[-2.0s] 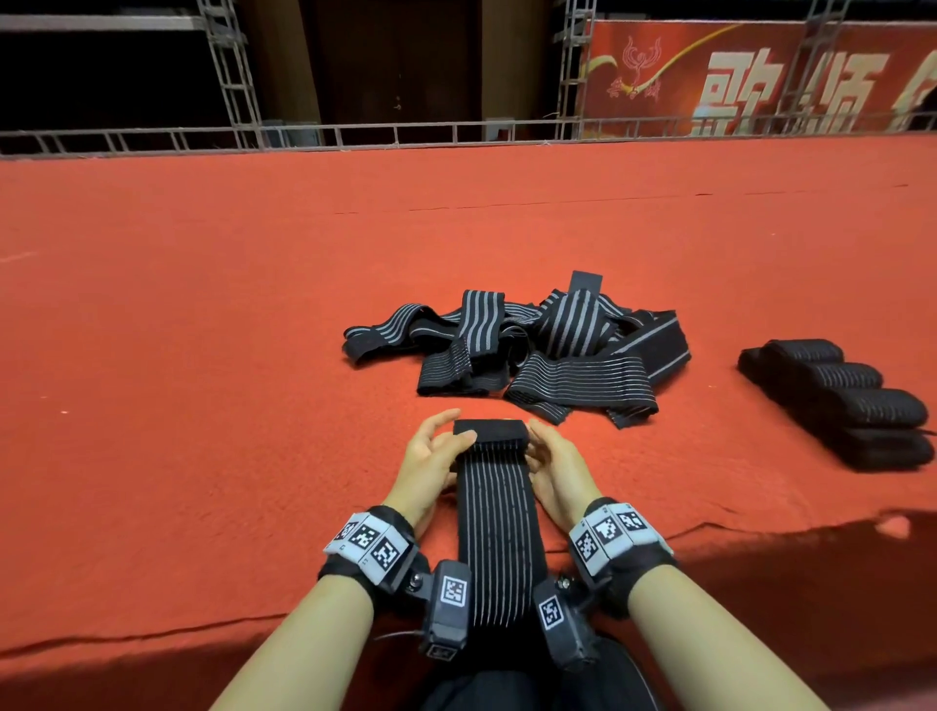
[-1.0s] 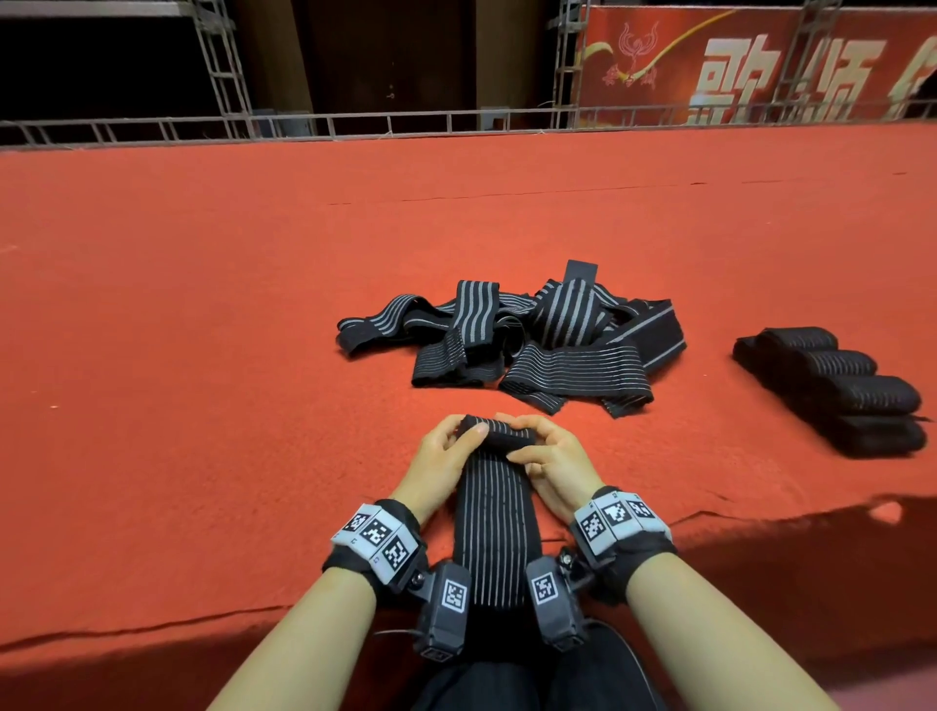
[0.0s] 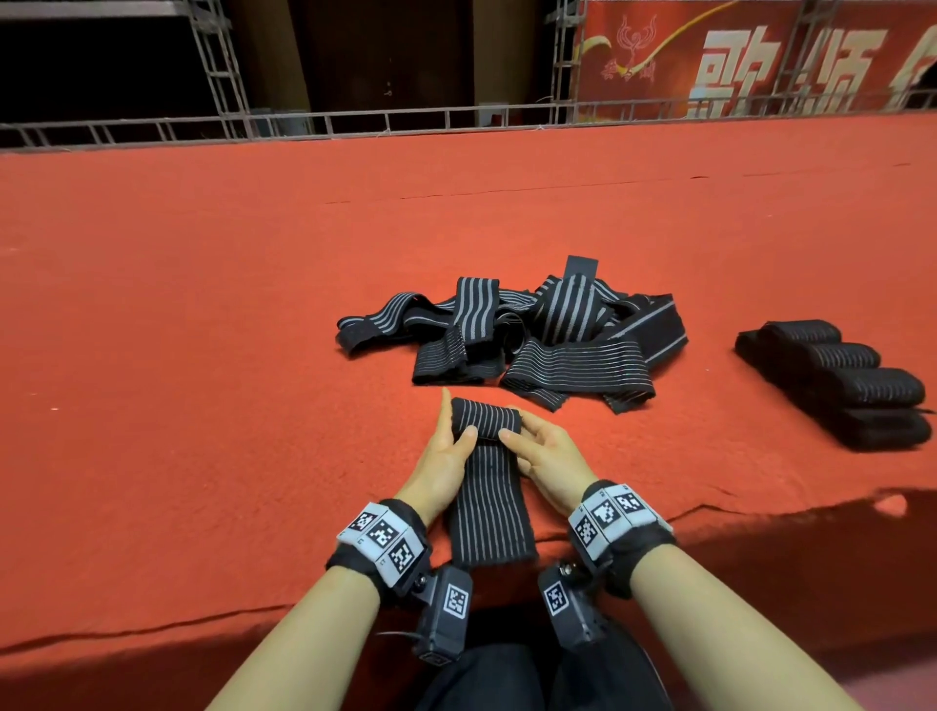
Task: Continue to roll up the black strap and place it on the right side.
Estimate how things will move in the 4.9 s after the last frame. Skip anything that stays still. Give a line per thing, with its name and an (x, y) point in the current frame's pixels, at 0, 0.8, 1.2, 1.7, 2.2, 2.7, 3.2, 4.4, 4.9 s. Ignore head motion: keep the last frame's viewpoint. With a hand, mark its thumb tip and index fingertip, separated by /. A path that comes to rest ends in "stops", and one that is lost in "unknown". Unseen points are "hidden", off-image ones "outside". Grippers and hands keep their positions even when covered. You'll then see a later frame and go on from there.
black strap with thin white stripes: (488, 472) (491, 464) (489, 461) (484, 453) (486, 442) (492, 437) (483, 432) (858, 306) (828, 329)
left hand: (472, 428)/(447, 387) (480, 417)/(491, 440) (464, 433)/(485, 426) (471, 429)/(461, 405) (470, 437)/(468, 413) (479, 422)/(484, 402) (476, 429)/(473, 412) (838, 311)/(823, 301) (812, 325)/(798, 330)
right hand: (499, 435)/(494, 412) (518, 464)/(517, 421) (505, 446)/(494, 412) (506, 429)/(499, 403) (504, 430)/(505, 405) (506, 453)/(506, 413) (520, 431)/(503, 404) (876, 306)/(870, 284) (843, 326)/(842, 320)

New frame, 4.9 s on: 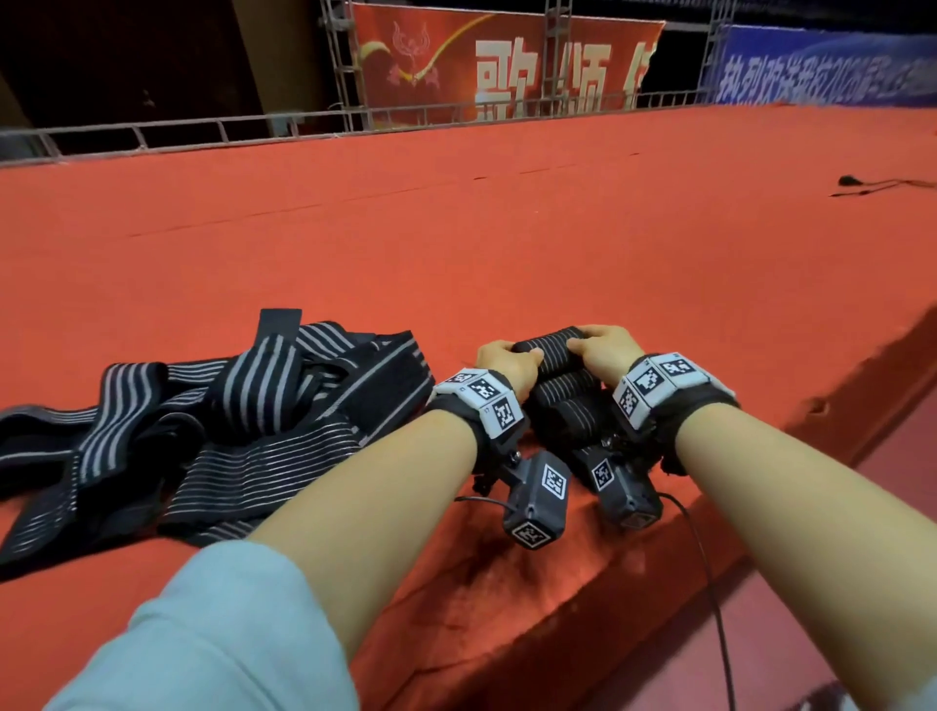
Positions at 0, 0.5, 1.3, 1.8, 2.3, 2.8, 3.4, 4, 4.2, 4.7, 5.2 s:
black strap with thin white stripes: (66, 525) (66, 525) (98, 513) outside outside outside outside outside outside outside outside
black strap with thin white stripes: (261, 476) (261, 476) (251, 488) (183, 470) outside outside (93, 620) (193, 569) (152, 610) (213, 507) outside
left hand: (538, 347)/(531, 353) (454, 360)/(450, 353) (39, 507)/(34, 504) outside outside outside outside outside outside outside outside
right hand: (566, 343)/(569, 332) (517, 321)/(508, 308) (303, 470)/(301, 464) (198, 373)/(190, 393) outside outside (11, 462)/(34, 471) (320, 640)/(354, 615) (317, 636)/(326, 659) (161, 302)/(170, 345) outside

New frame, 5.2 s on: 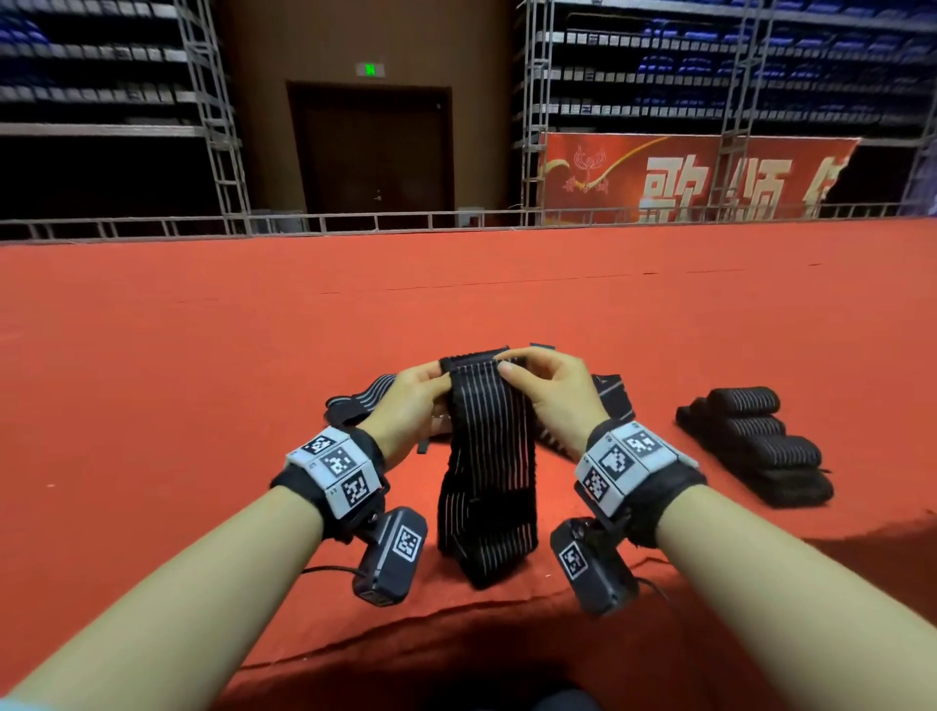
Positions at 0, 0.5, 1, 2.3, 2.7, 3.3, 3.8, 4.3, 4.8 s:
black strap with thin white stripes: (471, 476) (477, 488) (487, 437) (469, 563) (470, 586) (471, 581) stops
black strap with thin white stripes: (495, 454) (508, 466) (489, 437) (469, 563) (470, 586) (471, 581) stops
left hand: (464, 376)/(484, 371) (470, 384)/(501, 377) (470, 297)/(478, 331) (451, 477)/(465, 476) (441, 506)/(464, 493) (457, 499)/(460, 485) (447, 495)/(460, 489) (438, 502)/(461, 499) (453, 501)/(461, 491)
right hand: (500, 369)/(494, 366) (513, 362)/(512, 364) (505, 316)/(487, 324) (484, 481)/(470, 477) (487, 508)/(471, 493) (484, 495)/(474, 487) (481, 498)/(464, 488) (488, 492)/(469, 493) (480, 494)/(467, 489)

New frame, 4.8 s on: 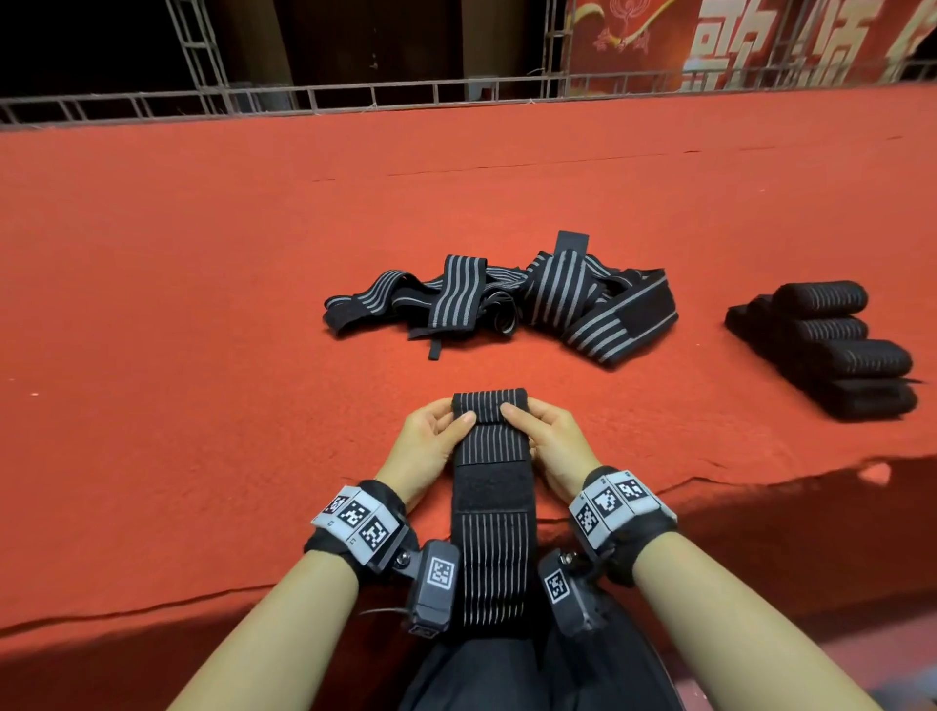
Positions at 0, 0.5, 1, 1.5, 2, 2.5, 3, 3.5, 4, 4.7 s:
black strap with thin white stripes: (492, 495) (494, 496) (491, 488) (498, 488) (493, 477) (496, 482) (490, 470) (492, 464) (503, 456) (486, 428)
black strap with thin white stripes: (492, 495) (494, 496) (491, 488) (498, 488) (493, 477) (496, 482) (490, 470) (492, 464) (503, 456) (486, 428)
left hand: (472, 415)/(480, 404) (467, 408)/(484, 409) (471, 420)/(468, 390) (482, 407)/(495, 409) (472, 413)/(474, 398) (489, 410)/(490, 404) (475, 415)/(464, 388) (479, 425)/(463, 375) (491, 410)/(493, 406) (472, 427)/(473, 391)
right hand: (502, 409)/(488, 403) (513, 427)/(490, 407) (493, 414)/(486, 407) (512, 434)/(497, 410) (504, 405)/(483, 403) (505, 433)/(496, 405) (517, 399)/(491, 397) (509, 408)/(492, 387) (516, 435)/(506, 404) (507, 425)/(505, 393)

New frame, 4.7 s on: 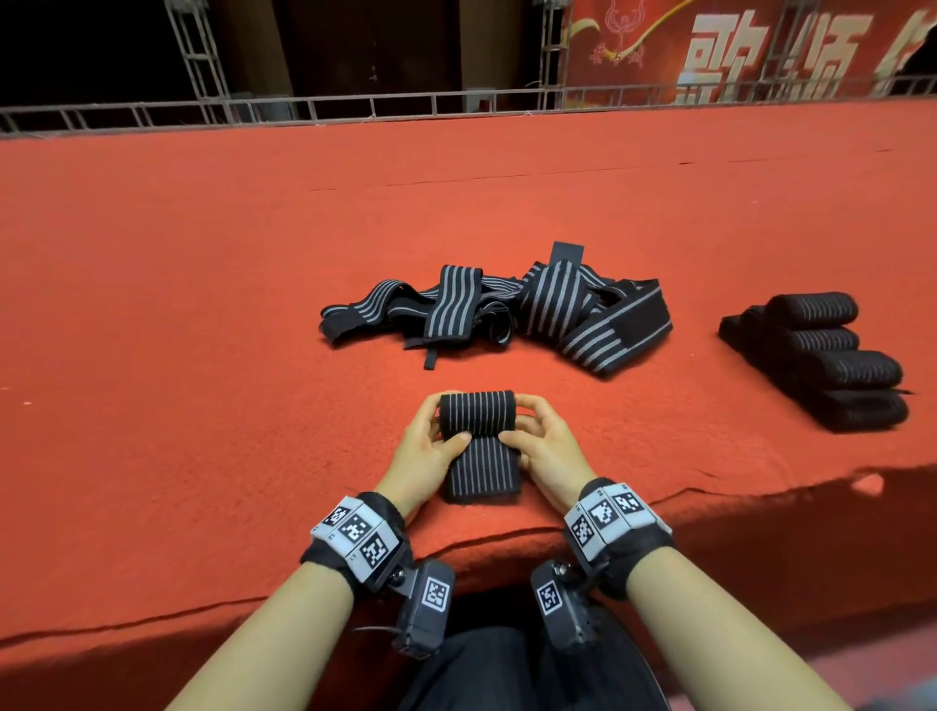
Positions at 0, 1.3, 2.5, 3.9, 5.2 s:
black strap with thin white stripes: (480, 440) (478, 424) (866, 334) (856, 334) (856, 334)
black strap with thin white stripes: (480, 440) (478, 424) (866, 334) (856, 334) (856, 334)
black strap with wide grey stripes: (553, 296) (553, 296) (553, 296) (553, 296) (518, 257)
left hand: (467, 438)/(467, 402) (469, 453)/(466, 412) (846, 353)/(848, 350) (541, 310)/(534, 292) (478, 213)/(487, 232)
right hand: (501, 436)/(499, 404) (504, 412)/(501, 398) (873, 332)/(868, 333) (606, 317)/(600, 297) (593, 366)/(600, 371)

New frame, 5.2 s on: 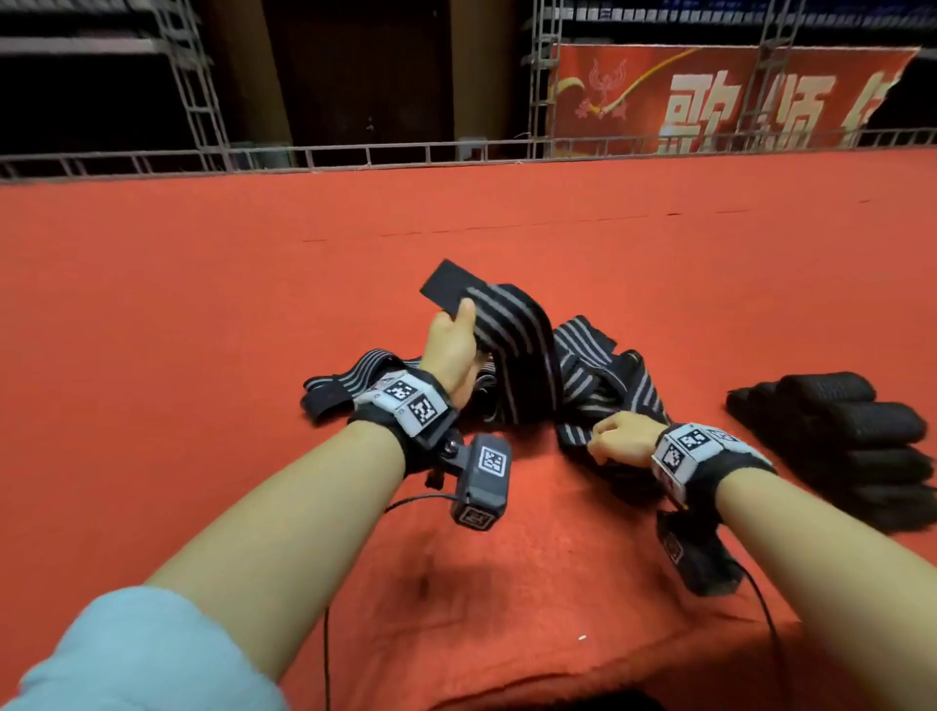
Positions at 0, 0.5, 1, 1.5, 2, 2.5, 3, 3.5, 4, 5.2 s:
black strap with wide grey stripes: (512, 337) (461, 330) (435, 456) (442, 375) (370, 349) (382, 341) (393, 392) (394, 396) (448, 430) (472, 448)
black strap with wide grey stripes: (612, 399) (608, 399) (572, 393) (528, 380) (537, 375) (542, 414) (581, 305) (567, 326) (505, 429) (513, 460)
left hand: (470, 295)/(479, 312) (413, 253)/(408, 293) (428, 381)/(451, 398) (413, 295)/(441, 310) (302, 270)/(304, 279) (322, 258)/(311, 283) (359, 293)/(345, 322) (365, 304)/(376, 336) (431, 347)/(440, 360) (451, 354)/(458, 360)
right hand: (596, 454)/(604, 461) (679, 350)/(645, 344) (579, 343)/(565, 340) (547, 448)/(549, 436) (607, 417)/(659, 433) (662, 508)/(672, 526) (758, 171)/(745, 183) (672, 163)/(730, 55) (478, 327)/(481, 328) (470, 354)/(460, 349)

